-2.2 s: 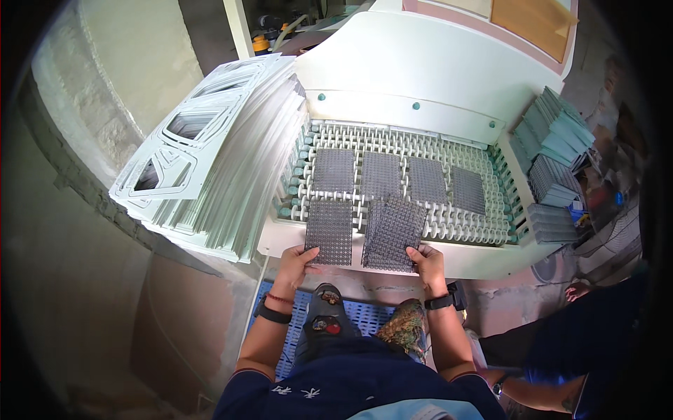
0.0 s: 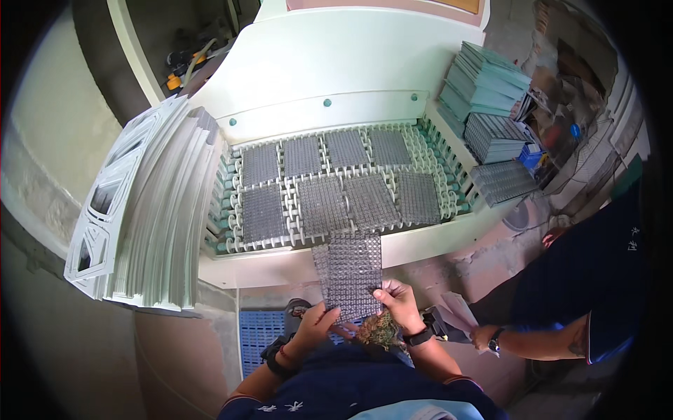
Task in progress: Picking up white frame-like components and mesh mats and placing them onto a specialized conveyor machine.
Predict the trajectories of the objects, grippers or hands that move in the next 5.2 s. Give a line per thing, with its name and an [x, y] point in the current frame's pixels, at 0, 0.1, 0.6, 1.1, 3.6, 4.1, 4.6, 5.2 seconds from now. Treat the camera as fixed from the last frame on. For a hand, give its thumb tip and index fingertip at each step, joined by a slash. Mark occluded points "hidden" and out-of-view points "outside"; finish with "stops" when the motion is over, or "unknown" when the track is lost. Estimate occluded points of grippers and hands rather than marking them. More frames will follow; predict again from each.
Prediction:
bunch of gray mesh mats: [351, 277] [330, 280] [283, 291] [314, 269] [226, 220] stops
bunch of white cut-out frames: [114, 184] [114, 184] [114, 184] [114, 184] [114, 184] [114, 184] [109, 202] [111, 231]
left hand: [339, 313]/[349, 309] [318, 315]/[328, 315] [282, 323]/[290, 319] [277, 304]/[280, 291] [82, 387]/[63, 379] [75, 254]/[76, 252] [86, 284]/[75, 264] [133, 376]/[103, 338]
right hand: [376, 291]/[376, 291] [380, 278]/[382, 278] [391, 246]/[398, 239] [343, 279]/[342, 283] [525, 257]/[538, 227] [183, 230]/[201, 211] [125, 206]/[155, 224] [123, 254]/[125, 244]

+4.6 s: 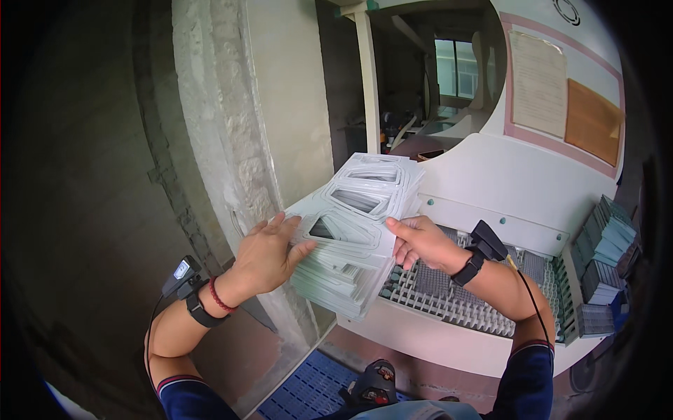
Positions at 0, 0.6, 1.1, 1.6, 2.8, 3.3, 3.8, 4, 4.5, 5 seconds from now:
bunch of white cut-out frames: [355, 205] [359, 228] [277, 352] [355, 327] [347, 331] [277, 292] [473, 307] [460, 321] [442, 320] [449, 322]
left hand: [312, 245]/[295, 223] [306, 337]/[289, 293] [345, 383]/[360, 377] [413, 357]/[421, 353] [415, 355]/[422, 349] [355, 389]/[372, 374] [421, 369]/[435, 368] [415, 367]/[426, 369] [402, 357]/[407, 360] [398, 346]/[403, 346]
right hand: [388, 220]/[390, 246] [411, 251]/[398, 246] [328, 352]/[334, 343] [390, 324]/[398, 324] [382, 332]/[389, 330] [424, 348]/[424, 340] [490, 378]/[483, 378] [476, 380]/[467, 385] [459, 376]/[454, 377] [475, 378]/[470, 377]

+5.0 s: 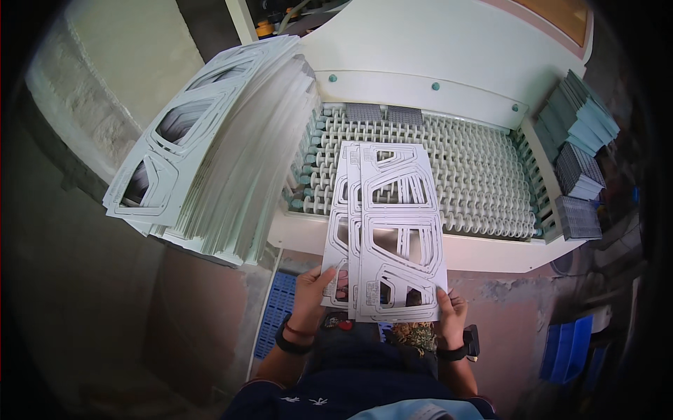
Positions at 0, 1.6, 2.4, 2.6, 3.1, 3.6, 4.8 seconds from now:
bunch of white cut-out frames: [389, 226] [513, 225] [525, 193] [525, 185] [478, 133] [426, 157] [457, 168]
white cut-out frame: hidden [495, 193] [513, 180] stops
bunch of white cut-out frames: hidden [192, 116] [192, 116] [192, 116] [192, 116] [189, 125] [139, 243]
left hand: [332, 270]/[339, 267] [279, 252]/[273, 245] [275, 294]/[262, 284] [204, 305]/[184, 296] [125, 267]/[105, 239] [149, 233]/[134, 208] [92, 252]/[97, 252]
right hand: [441, 293]/[435, 290] [549, 284]/[544, 281] [543, 290]/[536, 273] [544, 285]/[536, 260] [530, 265]/[510, 217] [502, 272]/[481, 227] [507, 264]/[494, 233]

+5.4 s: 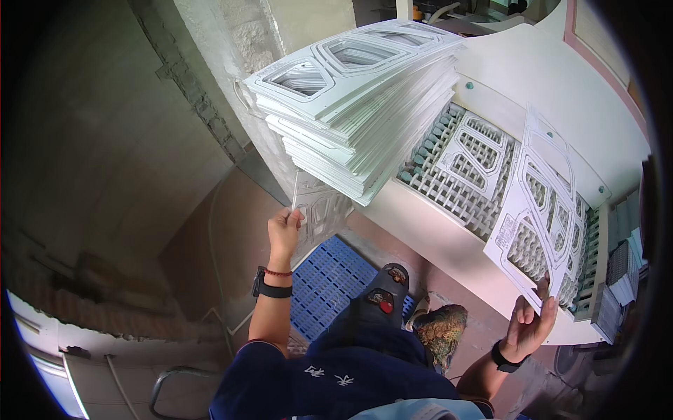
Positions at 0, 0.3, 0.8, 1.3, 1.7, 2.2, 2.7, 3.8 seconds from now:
bunch of white cut-out frames: [538, 210] [550, 220] [554, 237] [565, 253] [592, 286] [589, 291] [505, 260] [507, 262]
bunch of white cut-out frames: [319, 205] [315, 208] [219, 196] [103, 107] [421, 46] [495, 248] [476, 230] [462, 220]
left hand: [296, 210]/[300, 217] [288, 207]/[290, 212] [187, 240]/[197, 243] [155, 246]/[143, 236] [381, 194]/[380, 175] [445, 311]/[463, 310] [432, 306]/[435, 290] [399, 253]/[404, 260]
right hand: [553, 300]/[551, 273] [553, 309]/[555, 284] [547, 319]/[551, 300] [548, 335]/[552, 318] [552, 366]/[560, 352] [541, 381]/[550, 366] [494, 342]/[496, 331] [499, 344]/[502, 333]

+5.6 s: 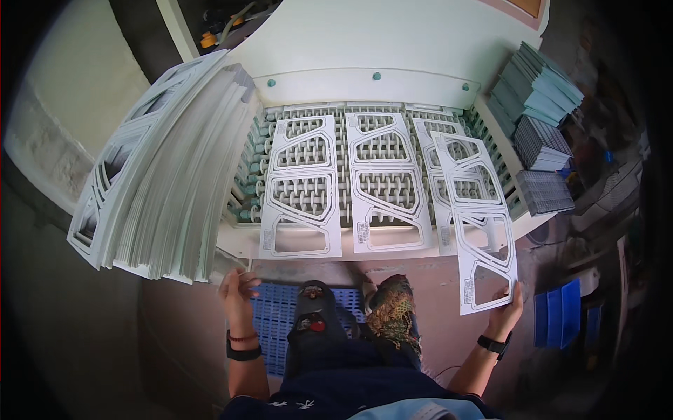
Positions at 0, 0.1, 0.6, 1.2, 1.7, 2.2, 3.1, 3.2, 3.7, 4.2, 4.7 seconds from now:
bunch of white cut-out frames: [475, 215] [475, 201] [288, 118] [106, 180] [135, 179] [155, 342] [252, 282] [243, 277] [234, 281] [171, 371] [368, 209]
left hand: [232, 272]/[241, 271] [202, 288]/[209, 283] [61, 298]/[58, 286] [77, 246]/[76, 235] [134, 324]/[110, 300] [237, 341]/[242, 324] [308, 287]/[309, 278] [304, 285]/[305, 274] [300, 294]/[308, 288] [212, 370]/[203, 348] [342, 307]/[357, 288]
right hand: [520, 282]/[512, 284] [516, 280]/[508, 280] [427, 249]/[394, 204] [147, 211]/[155, 195] [215, 223]/[216, 175] [257, 351]/[226, 341] [289, 265]/[283, 260] [295, 255]/[290, 249] [294, 270]/[288, 264] [293, 342]/[287, 336] [442, 305]/[435, 291]

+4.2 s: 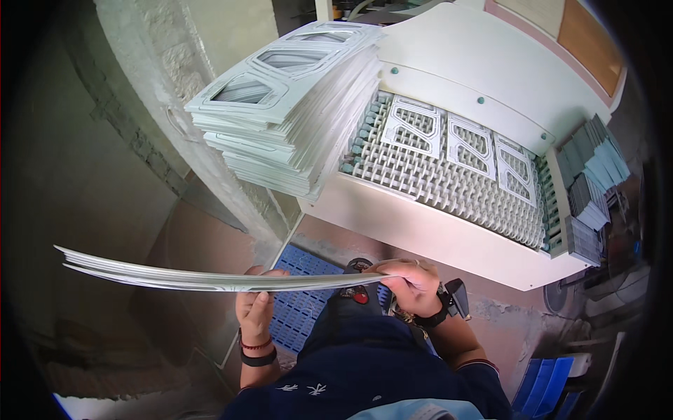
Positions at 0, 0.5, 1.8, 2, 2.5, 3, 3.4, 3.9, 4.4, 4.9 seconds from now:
bunch of white cut-out frames: [226, 278] [470, 192] [473, 238] [477, 228] [475, 218] [518, 244] [522, 227] [525, 228] [525, 217] [526, 213]
white cut-out frame: hidden hidden [421, 195] [422, 192] [420, 181] [437, 165] stops
left hand: [268, 294]/[267, 269] [430, 263]/[444, 252] [370, 223]/[374, 227] [370, 214]/[373, 221] [366, 196]/[371, 206] [361, 249]/[371, 258] [443, 268]/[448, 277] [439, 241]/[444, 254] [437, 264]/[438, 276] [433, 273]/[434, 282]
right hand: [384, 278]/[383, 270] [493, 297]/[489, 285] [495, 308]/[491, 308] [499, 295]/[496, 296] [502, 279]/[497, 286] [535, 305]/[530, 303] [540, 282]/[535, 287] [543, 280]/[538, 284] [537, 273]/[537, 280] [537, 267]/[544, 273]

